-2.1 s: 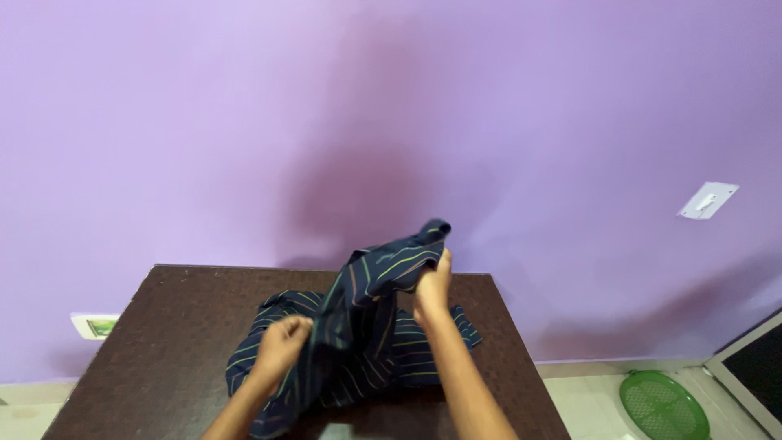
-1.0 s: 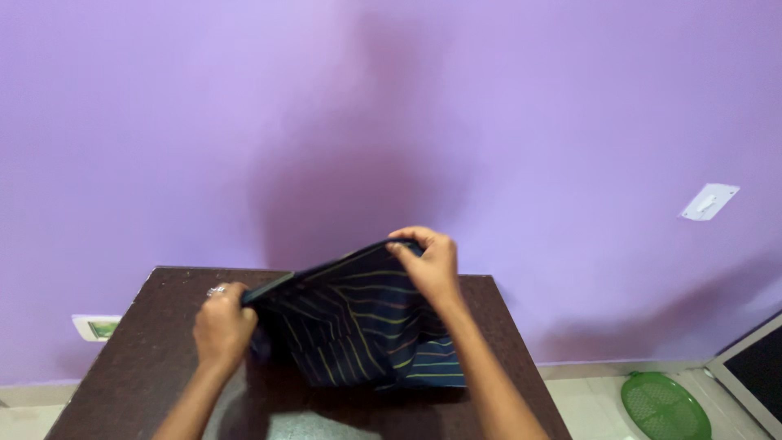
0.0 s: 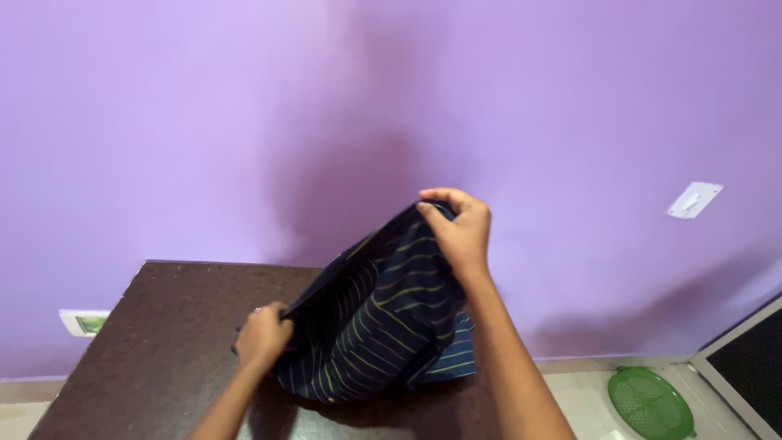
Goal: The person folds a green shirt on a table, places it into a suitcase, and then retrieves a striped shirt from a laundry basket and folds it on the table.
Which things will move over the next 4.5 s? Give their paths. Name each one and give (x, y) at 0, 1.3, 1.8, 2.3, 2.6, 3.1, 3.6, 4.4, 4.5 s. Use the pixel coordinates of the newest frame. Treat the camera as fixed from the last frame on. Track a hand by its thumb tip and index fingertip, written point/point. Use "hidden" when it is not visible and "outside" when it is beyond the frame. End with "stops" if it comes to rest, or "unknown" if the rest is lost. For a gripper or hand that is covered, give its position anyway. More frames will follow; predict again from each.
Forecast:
navy striped shirt: (376, 318) (359, 332) (360, 338) (358, 359) (360, 364) (354, 351) (351, 346) stops
left hand: (288, 321)/(286, 308) (272, 284)/(280, 248) (264, 271)/(269, 266) (281, 284)/(287, 257) (332, 312)/(325, 289) (282, 274)/(286, 283) (283, 280)/(281, 281) (287, 279)/(283, 294) (277, 273)/(280, 277)
right hand: (421, 205)/(421, 196) (341, 277)/(344, 271) (356, 277)/(356, 287) (335, 306)/(331, 303) (326, 301)/(321, 291) (363, 316)/(367, 318) (392, 296)/(389, 295) (395, 298)/(400, 296) (403, 299)/(407, 299)

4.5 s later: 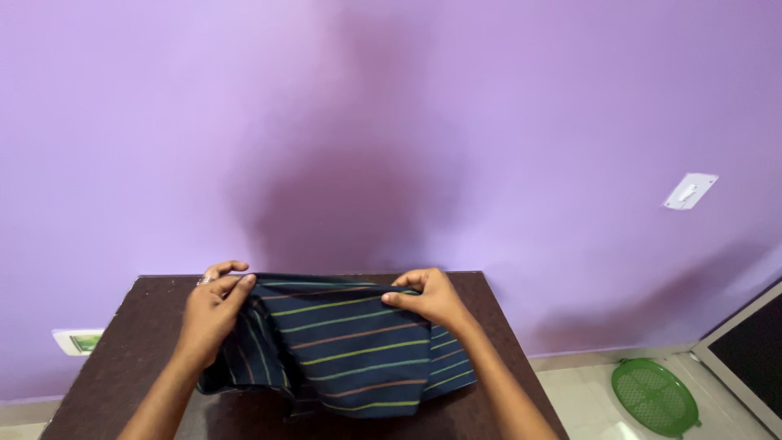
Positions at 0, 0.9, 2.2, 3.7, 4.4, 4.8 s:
navy striped shirt: (332, 342) (327, 335) (333, 336) (315, 355) (315, 350) (327, 339)
left hand: (252, 276)/(257, 280) (240, 276)/(233, 266) (292, 270)/(293, 261) (285, 299)/(273, 255) (242, 318)/(250, 310) (226, 297)/(234, 292)
right hand: (385, 297)/(391, 296) (416, 260)/(406, 254) (336, 250)/(331, 230) (346, 294)/(341, 290) (438, 287)/(426, 277) (465, 274)/(452, 269)

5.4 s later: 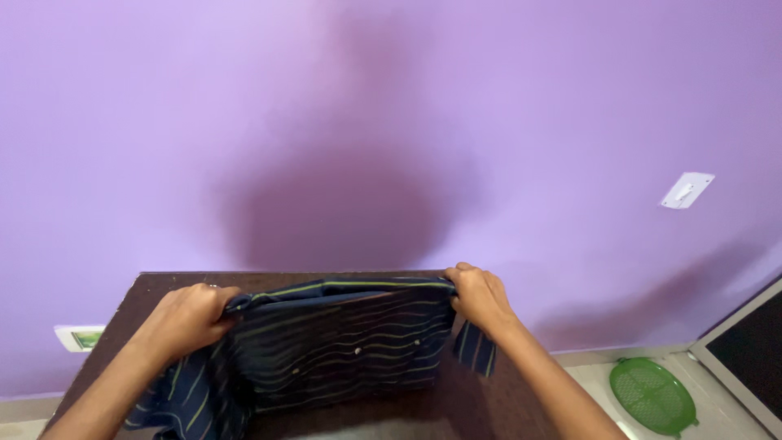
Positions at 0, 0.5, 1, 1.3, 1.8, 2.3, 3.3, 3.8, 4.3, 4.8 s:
navy striped shirt: (324, 345) (323, 317) (323, 334) (320, 325) (318, 322) (319, 348) (329, 339) (324, 340) (318, 351) (306, 337)
left hand: (236, 326)/(237, 303) (236, 287)/(243, 285) (222, 316)/(230, 316) (240, 310)/(238, 307) (223, 327)/(233, 315) (229, 359)/(231, 347) (227, 357)/(227, 357) (244, 361)/(243, 346) (228, 341)/(238, 322) (195, 348)/(206, 330)
right hand: (459, 294)/(445, 277) (439, 276)/(431, 276) (452, 302)/(447, 290) (442, 286)/(430, 282) (441, 298)/(434, 290) (441, 311)/(434, 288) (435, 310)/(436, 291) (445, 308)/(438, 300) (420, 348)/(422, 300) (441, 315)/(435, 300)

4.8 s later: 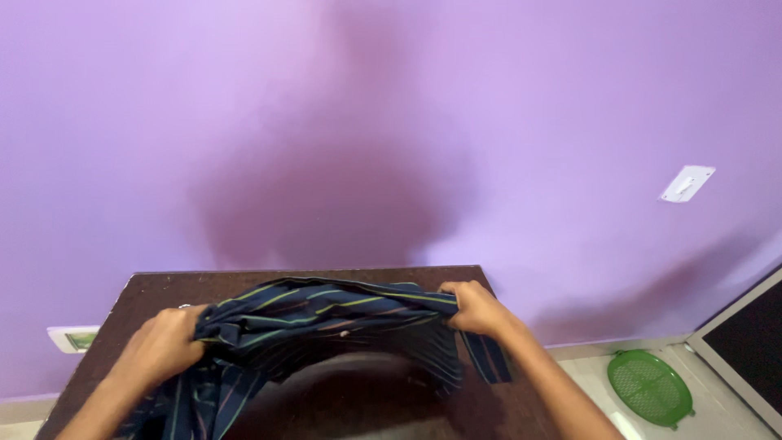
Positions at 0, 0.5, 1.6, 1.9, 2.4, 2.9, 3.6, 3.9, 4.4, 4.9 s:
navy striped shirt: (312, 330) (328, 349) (325, 359) (331, 365) (329, 378) (333, 374) (334, 373) (335, 369) (332, 368) (318, 373)
left hand: (200, 338)/(210, 320) (193, 330)/(210, 308) (269, 418)/(247, 402) (260, 405)/(246, 415) outside/(271, 390) (276, 376)/(277, 357) (268, 342)/(262, 350) (245, 319)/(240, 323) (275, 334)/(271, 328) (234, 326)/(230, 324)
right hand: (447, 312)/(441, 296) (461, 288)/(452, 280) (487, 362)/(474, 351) (485, 423)/(495, 408) outside/(458, 388) (408, 375)/(409, 346) (396, 387)/(399, 353) (399, 387)/(396, 350) (277, 336)/(267, 305) (354, 292)/(344, 280)

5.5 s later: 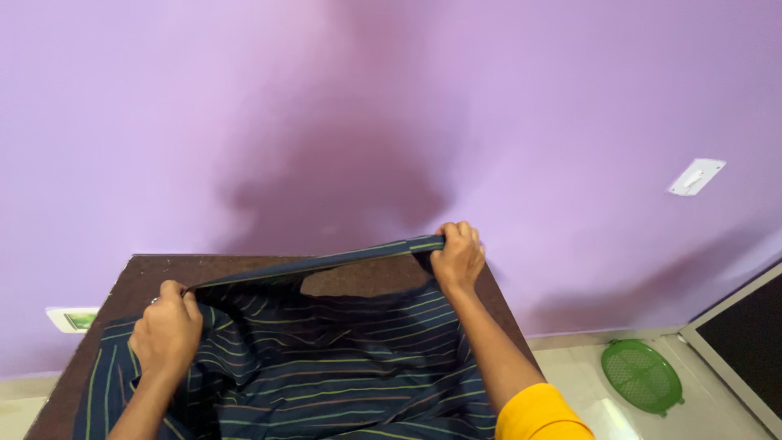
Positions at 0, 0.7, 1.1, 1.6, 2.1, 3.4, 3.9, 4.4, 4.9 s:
navy striped shirt: (318, 361) (319, 360) (330, 356) (340, 352) (350, 347) (371, 338) (359, 330) (372, 324) (376, 325)
left hand: (190, 294)/(181, 297) (187, 324)/(182, 320) (257, 347)/(244, 337) (299, 384)/(283, 356) (306, 376)/(285, 334) (314, 362)/(297, 345) (310, 298)/(310, 269) (313, 306)/(314, 286) (306, 295)/(300, 287)
right hand: (444, 245)/(440, 235) (453, 284)/(454, 276) (439, 348)/(439, 325) (449, 373)/(465, 339) (448, 359)/(467, 328) (451, 323)/(457, 314) (448, 305)/(446, 299) (492, 285)/(492, 276) (489, 272)/(490, 268)

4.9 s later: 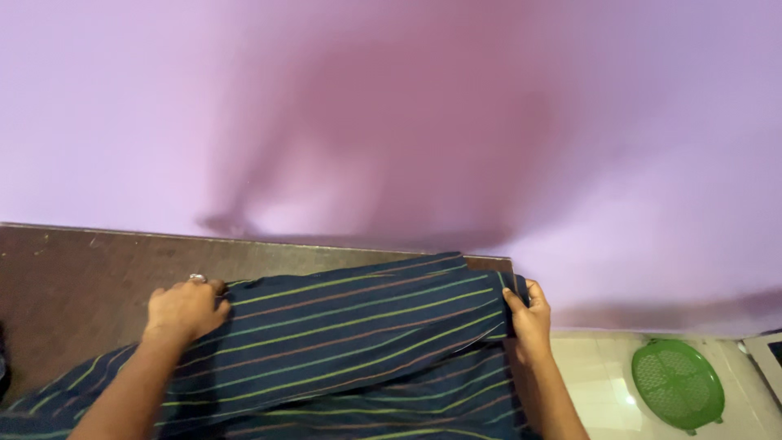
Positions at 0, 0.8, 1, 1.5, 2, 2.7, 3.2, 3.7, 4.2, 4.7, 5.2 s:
navy striped shirt: (324, 361) (323, 339) (324, 341) (321, 337) (318, 339) (325, 334) (336, 331) (342, 332) (339, 331) (336, 327) (341, 321)
left hand: (223, 305)/(219, 289) (224, 274)/(218, 258) (222, 280)/(218, 263) (227, 286)/(219, 267) (215, 272)/(210, 267) (212, 266)/(210, 264) (258, 267)/(239, 254) (275, 312)/(259, 277) (276, 315)/(259, 281) (271, 311)/(254, 277) (261, 258)/(255, 236)
right hand: (506, 288)/(508, 281) (463, 308)/(457, 314) (449, 298)/(445, 311) (505, 284)/(480, 276) (495, 297)/(488, 294) (444, 268)/(457, 248) (457, 276)/(478, 258) (444, 297)/(464, 275) (445, 303)/(465, 280) (458, 296)/(465, 275) (476, 286)/(477, 251)

